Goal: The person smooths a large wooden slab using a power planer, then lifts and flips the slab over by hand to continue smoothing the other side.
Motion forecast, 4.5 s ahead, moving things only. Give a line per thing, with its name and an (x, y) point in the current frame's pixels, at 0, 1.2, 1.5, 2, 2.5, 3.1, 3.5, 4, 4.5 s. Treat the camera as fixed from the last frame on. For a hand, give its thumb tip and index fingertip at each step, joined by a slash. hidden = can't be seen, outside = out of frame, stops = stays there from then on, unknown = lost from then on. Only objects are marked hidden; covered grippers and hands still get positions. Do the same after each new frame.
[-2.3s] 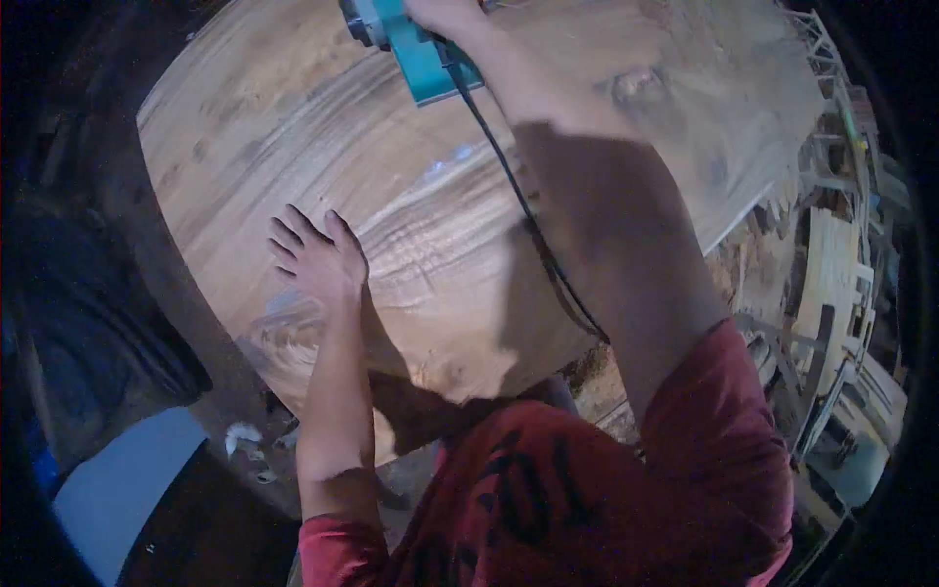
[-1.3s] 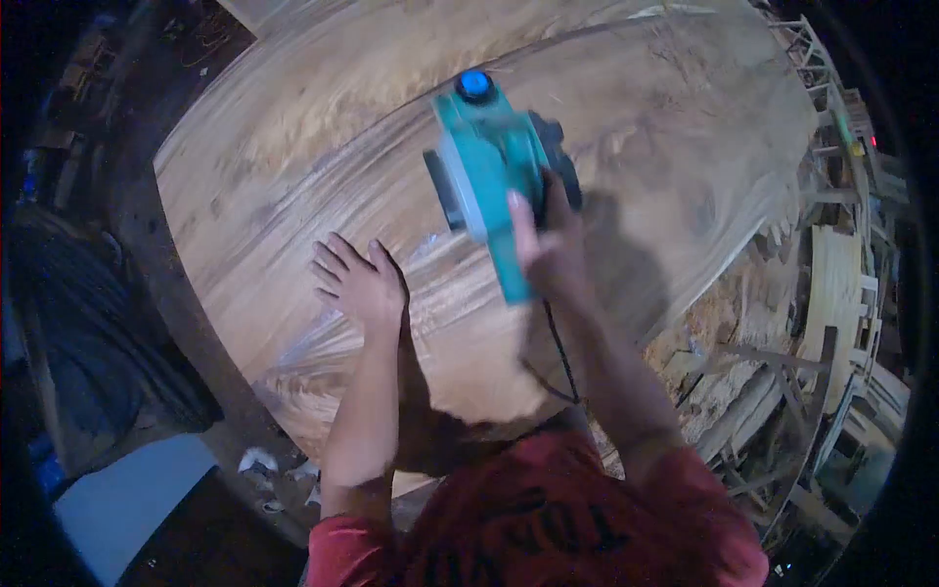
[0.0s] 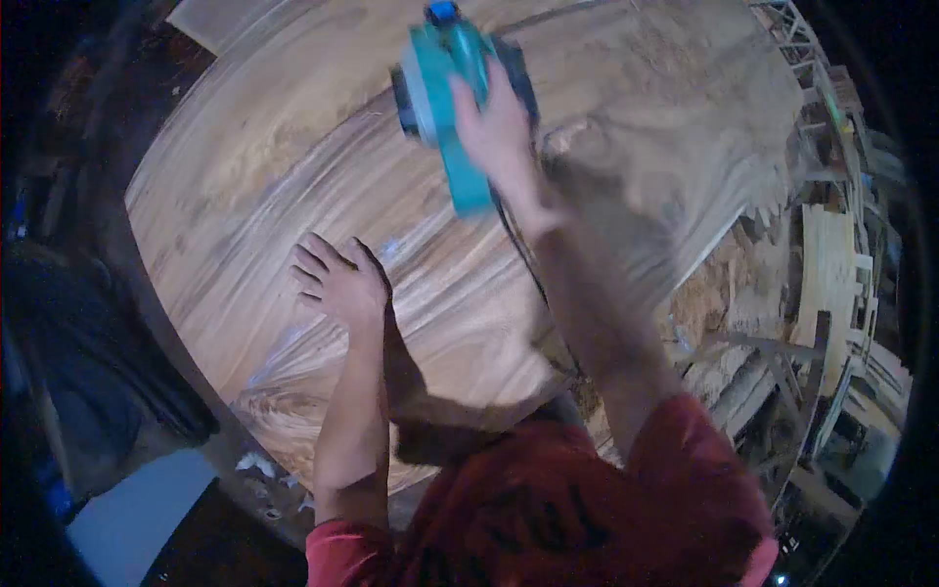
teal electric power planer: (461, 94) (524, 89) (586, 202) (606, 239) (620, 178) (634, 174) (612, 79) (661, 273) (604, 20)
left hand: (353, 242)/(307, 237) (396, 200)/(349, 195) (397, 200)/(349, 195) (430, 182)/(380, 174) (435, 181)/(385, 171) (466, 148)/(417, 136) (474, 148)/(426, 134) (480, 144)/(430, 133) (514, 122)/(465, 110)
right hand: (453, 79)/(481, 58) (517, 72)/(542, 49) (598, 231)/(616, 194) (625, 294)/(641, 255) (635, 205)/(646, 175) (652, 214)/(664, 186) (622, 69)/(627, 56) (684, 332)/(689, 305) (614, 5)/(617, 1)

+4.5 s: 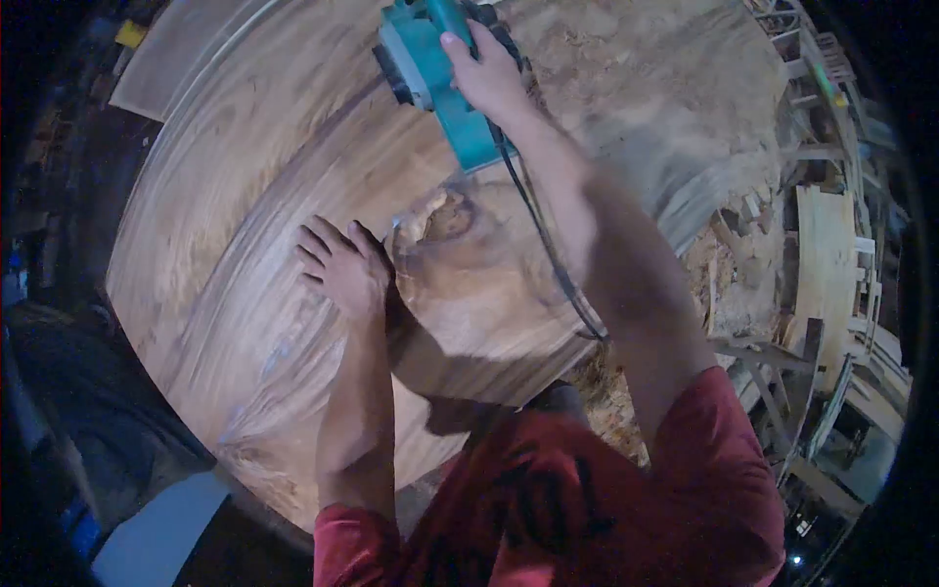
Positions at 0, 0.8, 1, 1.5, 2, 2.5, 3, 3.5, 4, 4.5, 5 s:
teal electric power planer: (445, 62) (507, 237) (461, 88) (590, 324) (561, 166) (554, 98) (605, 216) (532, 14) (652, 234) outside (678, 217)
left hand: (354, 225)/(311, 221) (348, 230)/(312, 222) (354, 226)/(313, 219) (357, 223)/(314, 219) (394, 190)/(346, 193) (398, 187)/(348, 190) (425, 152)/(374, 156) (433, 144)/(379, 148) (443, 135)/(394, 131) (467, 94)/(420, 93) (469, 98)/(420, 97)
right hand: (446, 39)/(467, 23) (524, 288)/(547, 246) (459, 78)/(484, 58) (610, 394)/(623, 357) (582, 207)/(598, 174) (573, 112)/(583, 84) (636, 275)/(647, 241) outside (672, 295)/(673, 268) outside (713, 263)/(704, 237)

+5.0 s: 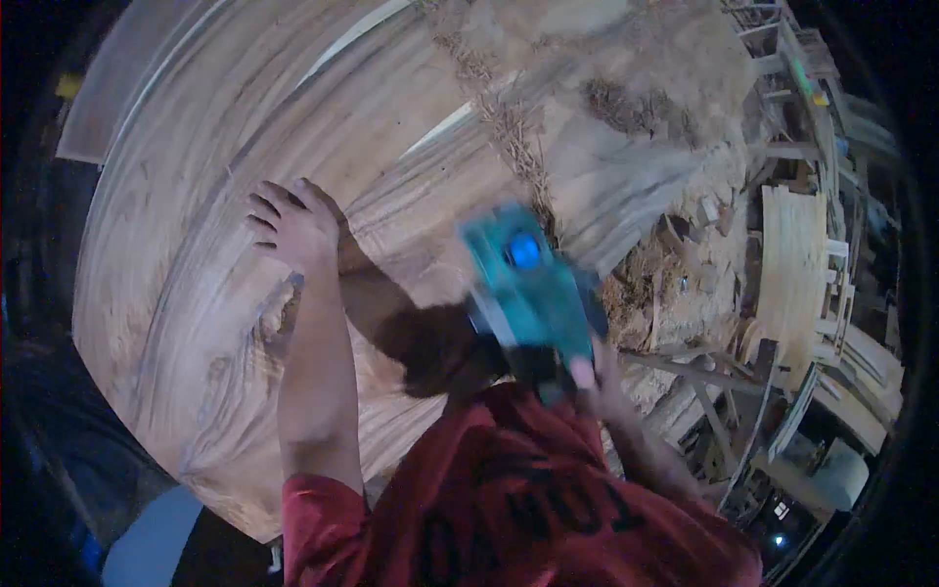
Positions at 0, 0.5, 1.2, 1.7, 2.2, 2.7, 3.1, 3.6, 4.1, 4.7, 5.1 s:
teal electric power planer: (534, 304) (466, 144) (598, 408) (715, 466) (719, 336) (712, 310) (626, 338) (528, 211) (557, 270) (676, 324) (725, 284)
left hand: (302, 183)/(261, 187) (306, 180)/(267, 181) (322, 200)/(291, 182) (466, 274)/(430, 243) (519, 262)/(487, 236) (546, 123)/(493, 101) (357, 187)/(332, 181) (308, 205)/(269, 212) (311, 203)/(270, 212) (420, 253)/(368, 250) (468, 267)/(418, 268)
right hand: (569, 364)/(570, 324) (485, 125)/(483, 134) (611, 457)/(623, 419) (724, 481)/(727, 473) (729, 344)/(727, 336) (730, 340)/(729, 326) (641, 393)/(647, 365) (541, 234)/(545, 213) (587, 295)/(575, 280) (706, 351)/(705, 334) (743, 279)/(736, 271)

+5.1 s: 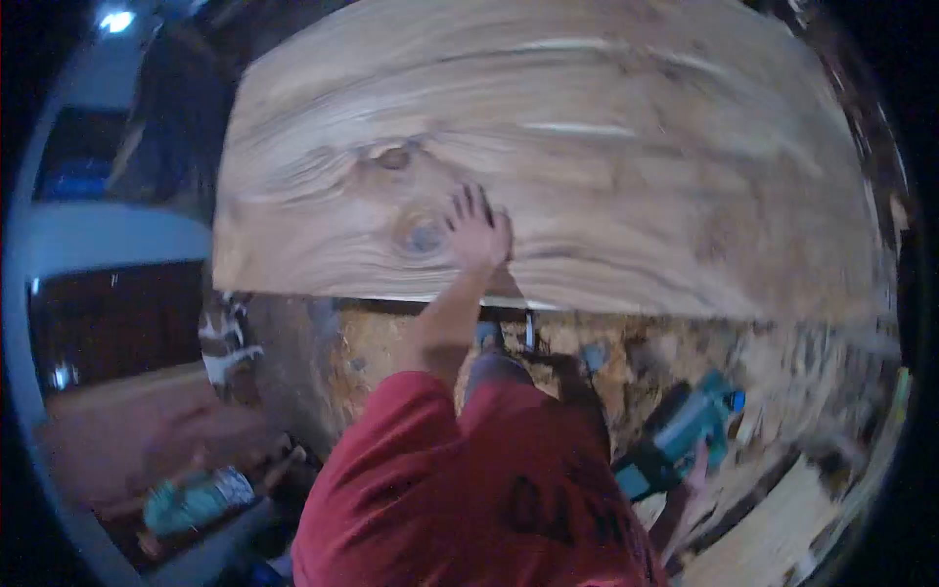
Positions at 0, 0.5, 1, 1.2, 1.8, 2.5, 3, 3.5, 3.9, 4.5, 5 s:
teal electric power planer: (685, 436) (682, 421) (607, 329) (610, 251) (604, 194) (613, 61) (642, 224) (670, 119) (683, 99) (694, 166) (701, 75)
left hand: (499, 210)/(474, 186) (634, 182)/(608, 149) (506, 108)/(486, 93) (509, 106)/(484, 92) (509, 107)/(487, 92) (510, 105)/(488, 88) (512, 105)/(489, 89) (563, 103)/(537, 83) (561, 104)/(537, 83) (591, 100)/(567, 83) (598, 100)/(571, 79)
right hand: (703, 443)/(705, 438) (686, 447)/(693, 442) (590, 373)/(605, 365) (597, 278)/(613, 275) (607, 224)/(627, 216) (620, 48)/(632, 53) (643, 279)/(663, 261) (679, 134)/(692, 140) (694, 98)/(702, 103) (702, 199)/(715, 194) (713, 70)/(721, 76)

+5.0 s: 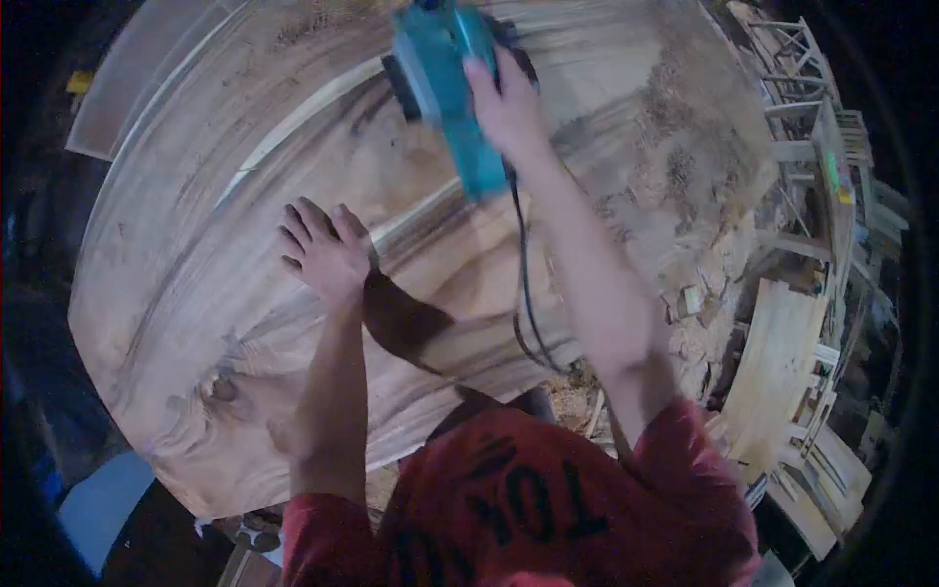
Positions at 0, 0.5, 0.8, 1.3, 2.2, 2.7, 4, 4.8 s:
teal electric power planer: (453, 79) (563, 331) (529, 102) (592, 337) (574, 218) (546, 178) (609, 31) (644, 196)
left hand: (339, 211)/(296, 203) (375, 200)/(331, 187) (383, 193)/(337, 180) (380, 195)/(336, 182) (378, 196)/(347, 183) (376, 191)/(343, 177) (474, 132)/(428, 118) (472, 137)/(428, 119)
right hand: (467, 65)/(486, 53) (576, 404)/(595, 370) (550, 97)/(565, 85) (606, 407)/(632, 381) (599, 267)/(608, 236) (552, 230)/(569, 194) (623, 6)/(619, 8) (662, 245)/(671, 219)

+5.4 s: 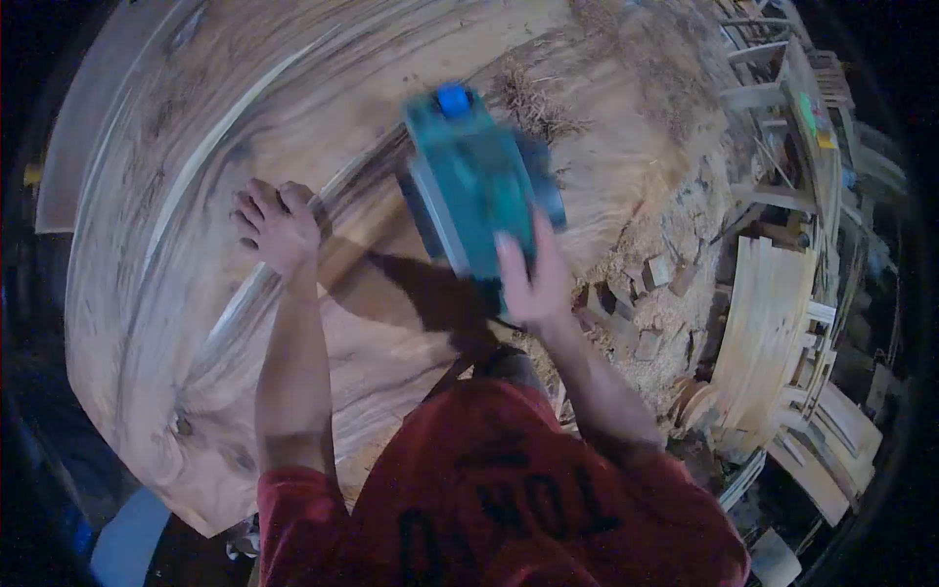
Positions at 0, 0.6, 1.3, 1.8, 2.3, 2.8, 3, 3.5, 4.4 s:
teal electric power planer: (478, 188) (474, 75) (549, 297) (480, 14) (571, 191) (547, 22) outside (623, 214) (635, 208)
left hand: (287, 189)/(250, 184) (329, 147)/(284, 146) (334, 150)/(290, 147) (343, 141)/(295, 137) (347, 141)/(299, 136) (395, 104)/(346, 97) (395, 104)/(346, 99) (396, 105)/(344, 100) (408, 100)/(358, 95)
right hand: (501, 239)/(525, 197) (495, 89)/(516, 68) (568, 378)/(585, 342) (492, 0)/outside (604, 252)/(614, 219) (562, 29)/(575, 19) outside (651, 285)/(661, 247) (674, 282)/(678, 250)

